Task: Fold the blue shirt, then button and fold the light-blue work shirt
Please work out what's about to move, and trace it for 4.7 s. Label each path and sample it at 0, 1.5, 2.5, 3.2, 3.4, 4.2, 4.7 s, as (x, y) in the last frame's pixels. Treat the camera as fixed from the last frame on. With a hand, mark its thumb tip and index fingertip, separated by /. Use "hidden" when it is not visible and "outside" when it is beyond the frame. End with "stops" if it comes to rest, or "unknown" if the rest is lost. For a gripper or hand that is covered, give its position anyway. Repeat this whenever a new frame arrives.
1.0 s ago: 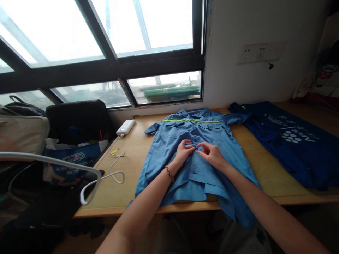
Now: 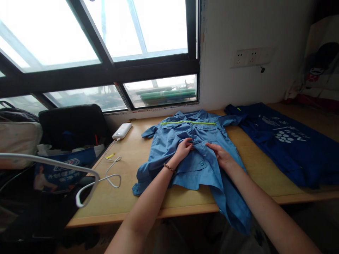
left hand: (194, 145)/(194, 140) (195, 152)/(192, 152) (194, 151)/(194, 152) (195, 152)/(191, 153) (194, 152)/(191, 153) (196, 154)/(192, 151) (187, 161)/(185, 157)

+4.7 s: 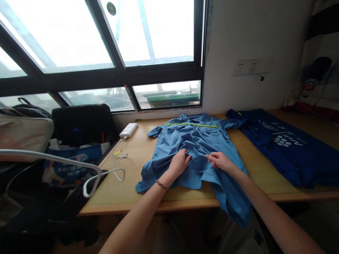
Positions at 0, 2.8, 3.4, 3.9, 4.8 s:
light-blue work shirt: (196, 151) (204, 169) (200, 168) (200, 169) (206, 167)
left hand: (191, 158)/(190, 154) (136, 143)/(140, 138) (131, 140)/(140, 136) (160, 138)/(162, 134) (178, 144)/(174, 139)
right hand: (208, 156)/(211, 163) (185, 145)/(182, 139) (168, 134)/(173, 129) (183, 126)/(176, 129) (237, 131)/(237, 128)

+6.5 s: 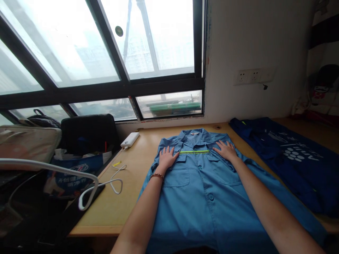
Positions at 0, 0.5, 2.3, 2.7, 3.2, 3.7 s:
light-blue work shirt: (207, 182) (207, 182) (200, 157) (201, 163) (203, 168) (205, 175)
left hand: (178, 153)/(174, 147) (178, 153)/(173, 147) (160, 162)/(161, 158) (158, 169)/(159, 170) (151, 192)/(153, 190) (142, 189)/(137, 193)

